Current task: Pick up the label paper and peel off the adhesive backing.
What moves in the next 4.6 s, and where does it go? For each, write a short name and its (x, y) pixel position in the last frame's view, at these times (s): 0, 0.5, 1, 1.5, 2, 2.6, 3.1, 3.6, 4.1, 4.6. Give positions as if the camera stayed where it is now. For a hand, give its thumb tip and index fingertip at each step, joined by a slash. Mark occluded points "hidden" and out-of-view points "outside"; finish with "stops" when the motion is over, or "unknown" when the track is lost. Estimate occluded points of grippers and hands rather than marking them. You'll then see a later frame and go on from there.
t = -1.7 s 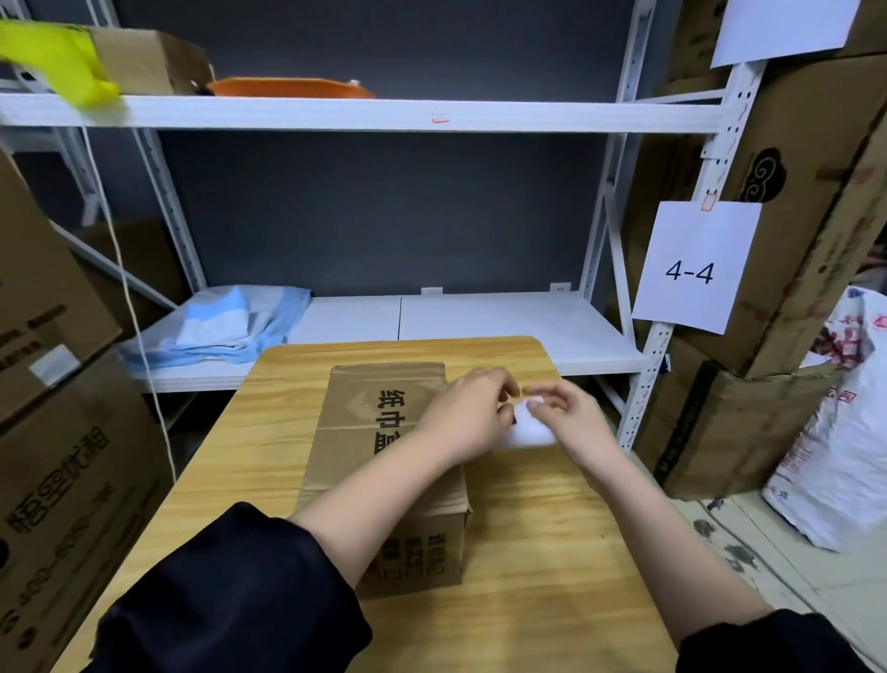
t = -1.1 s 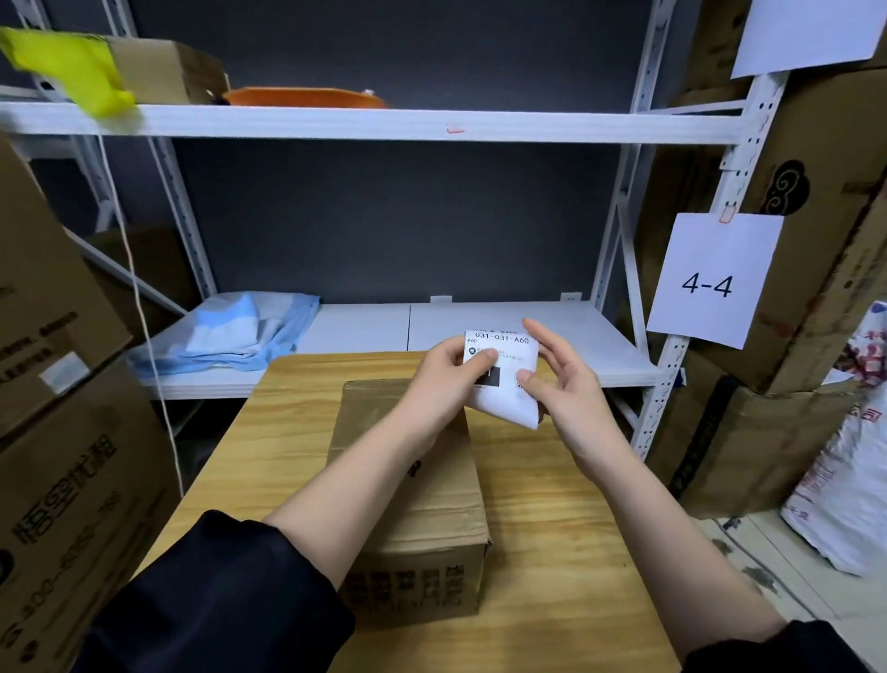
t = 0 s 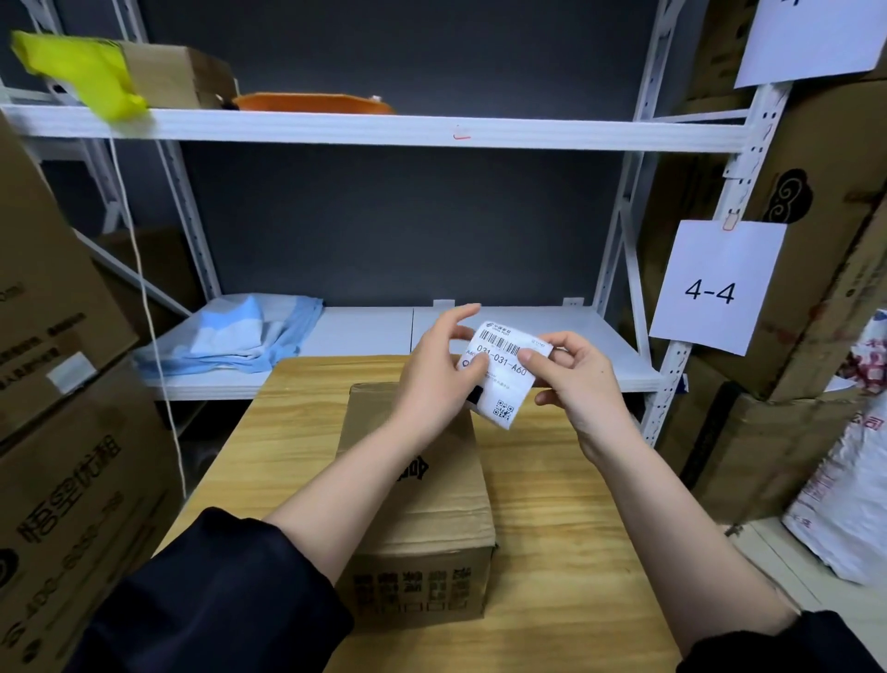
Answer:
white printed shipping label: (502, 372) (511, 358) (495, 365) (495, 370) (498, 375) (504, 379) (486, 341) (473, 332) (468, 331) (466, 334)
translucent white backing paper: hidden hidden hidden hidden hidden hidden (506, 392) (527, 345) (541, 349) (572, 359)
left hand: (482, 352)/(483, 306) (506, 360)/(508, 323) (512, 353)/(504, 336) (492, 335)/(508, 325) (497, 337)/(509, 334) (491, 331)/(496, 337) (453, 332)/(463, 336) (450, 343)/(470, 335) (433, 347)/(455, 338) (414, 347)/(428, 334)
right hand: (518, 351)/(532, 346) (523, 332)/(520, 342) (503, 343)/(504, 345) (508, 339)/(498, 335) (510, 336)/(502, 337) (504, 337)/(500, 340) (530, 348)/(526, 352) (563, 350)/(552, 348) (581, 362)/(559, 350) (614, 379)/(603, 362)

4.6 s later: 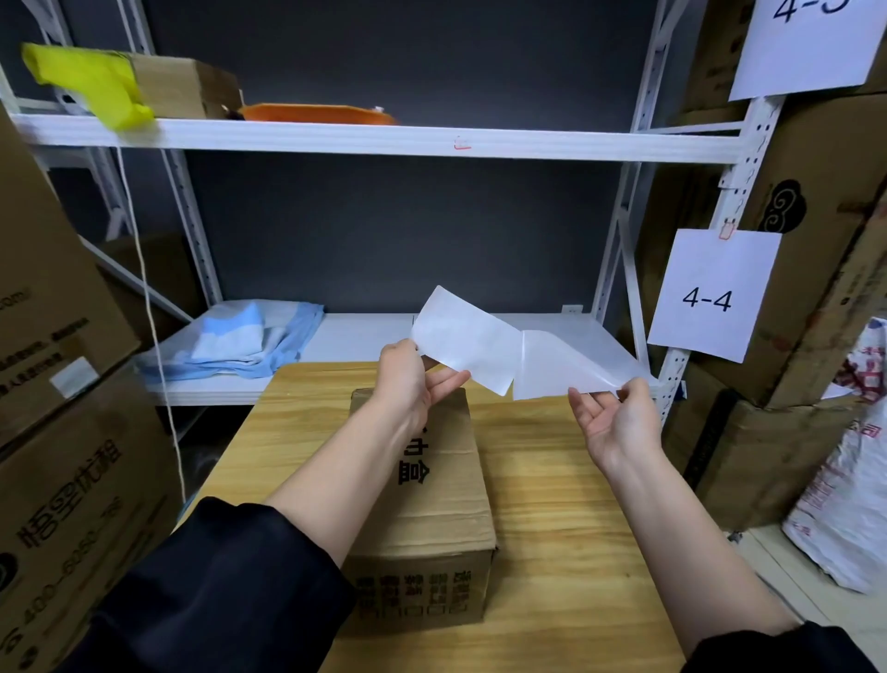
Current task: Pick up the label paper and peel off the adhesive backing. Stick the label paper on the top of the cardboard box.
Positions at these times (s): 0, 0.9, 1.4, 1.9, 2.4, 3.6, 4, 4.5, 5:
white printed shipping label: (467, 340) (560, 370) (628, 417) (634, 438) (624, 434) (554, 318) (496, 286) (467, 282) (459, 301)
translucent white backing paper: (571, 365) (663, 416) (725, 533) (685, 604) hidden hidden hidden hidden hidden
left hand: (416, 353)/(430, 340) (501, 369)/(508, 361) (568, 408)/(574, 402) (580, 426)/(588, 425) (572, 423)/(576, 420) (509, 338)/(516, 330) (460, 303)/(468, 301) (441, 282)/(462, 293) (429, 296)/(420, 292)
right hand: (613, 385)/(602, 368) (681, 415)/(680, 410) (750, 530)/(741, 531) (707, 613)/(703, 606) (704, 625)/(698, 627) (571, 340)/(574, 322) (488, 326)/(505, 303) (468, 302)/(469, 297) (480, 285)/(479, 283)

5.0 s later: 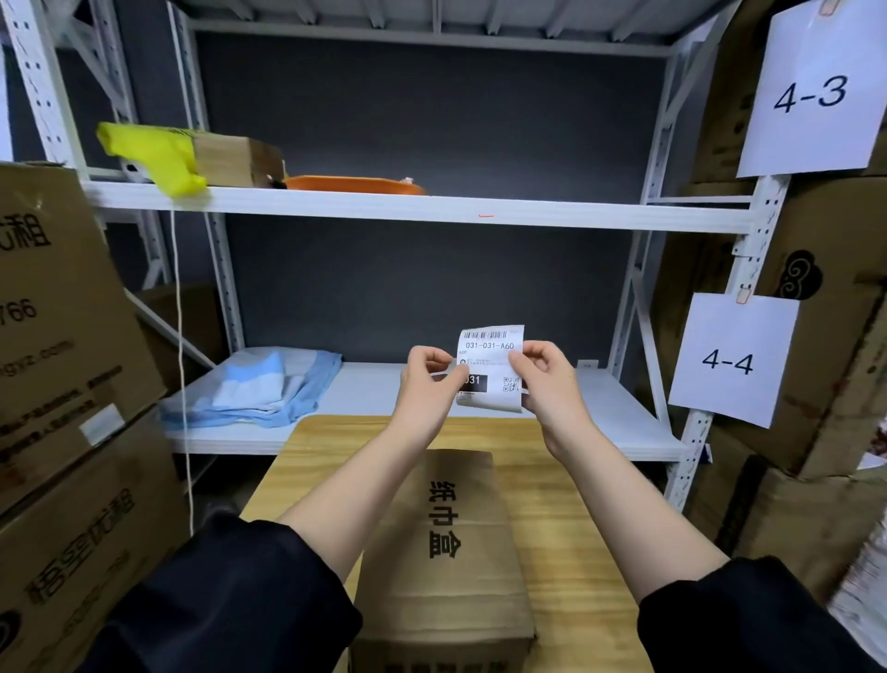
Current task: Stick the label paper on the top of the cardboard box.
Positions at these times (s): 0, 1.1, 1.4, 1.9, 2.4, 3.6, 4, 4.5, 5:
white printed shipping label: (491, 368) (455, 426) (449, 452) (446, 483) (446, 489) (440, 525) stops
left hand: (462, 362)/(452, 358) (441, 425)/(439, 381) (432, 451)/(432, 398) (428, 492)/(427, 432) (428, 505)/(425, 436) (417, 527)/(429, 485) (418, 528)/(427, 496) (421, 532)/(417, 511) (428, 533)/(412, 507)
right hand: (511, 352)/(509, 351) (465, 422)/(472, 378) (464, 445)/(461, 401) (462, 484)/(461, 429) (462, 486)/(460, 425) (455, 514)/(451, 467) (455, 515)/(453, 473) (452, 517)/(452, 472) (451, 519)/(447, 463)

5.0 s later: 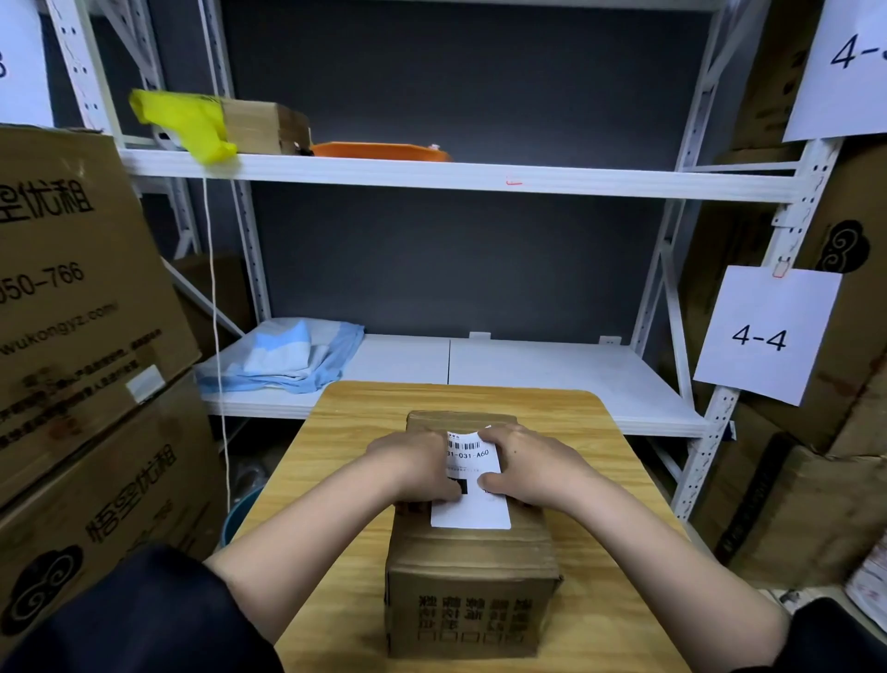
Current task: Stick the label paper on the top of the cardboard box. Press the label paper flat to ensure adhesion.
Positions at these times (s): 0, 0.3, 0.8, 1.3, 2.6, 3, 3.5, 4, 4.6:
left hand: (457, 485)/(441, 462) (450, 454)/(445, 412) (460, 468)/(471, 430) (443, 445)/(439, 410) (441, 476)/(444, 429) (458, 504)/(468, 448) (457, 523)/(472, 454) (451, 517)/(470, 444) (443, 519)/(461, 445)
right hand: (479, 474)/(475, 423) (490, 447)/(498, 415) (475, 470)/(466, 428) (489, 447)/(488, 414) (494, 467)/(488, 430) (492, 503)/(468, 448) (487, 518)/(458, 454) (498, 512)/(469, 448) (512, 514)/(479, 447)

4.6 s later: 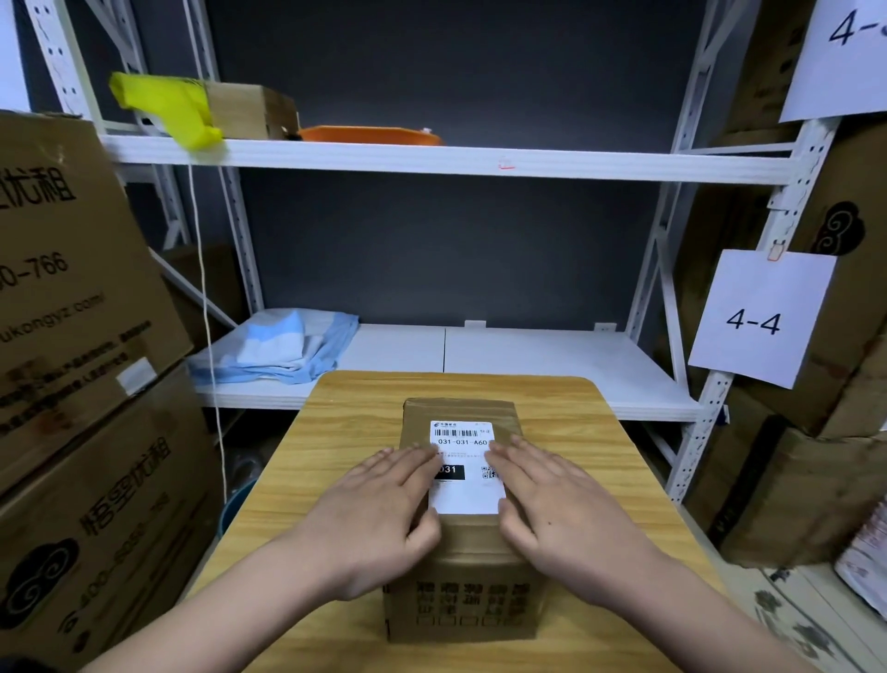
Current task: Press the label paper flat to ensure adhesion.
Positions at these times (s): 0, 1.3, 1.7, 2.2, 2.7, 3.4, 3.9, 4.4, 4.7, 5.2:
left hand: (436, 505)/(455, 432) (452, 600)/(459, 550) (427, 574)/(437, 529) (448, 531)/(459, 447) (456, 480)/(463, 429) (451, 464)/(456, 416) (459, 466)/(461, 421) (457, 492)/(467, 438) (435, 493)/(440, 434) (434, 535)/(449, 448)
right hand: (506, 499)/(473, 433) (477, 586)/(471, 544) (497, 565)/(488, 505) (490, 528)/(466, 449) (471, 477)/(465, 428) (470, 455)/(465, 417) (467, 470)/(466, 423) (484, 504)/(461, 439) (508, 498)/(485, 425) (500, 531)/(476, 448)

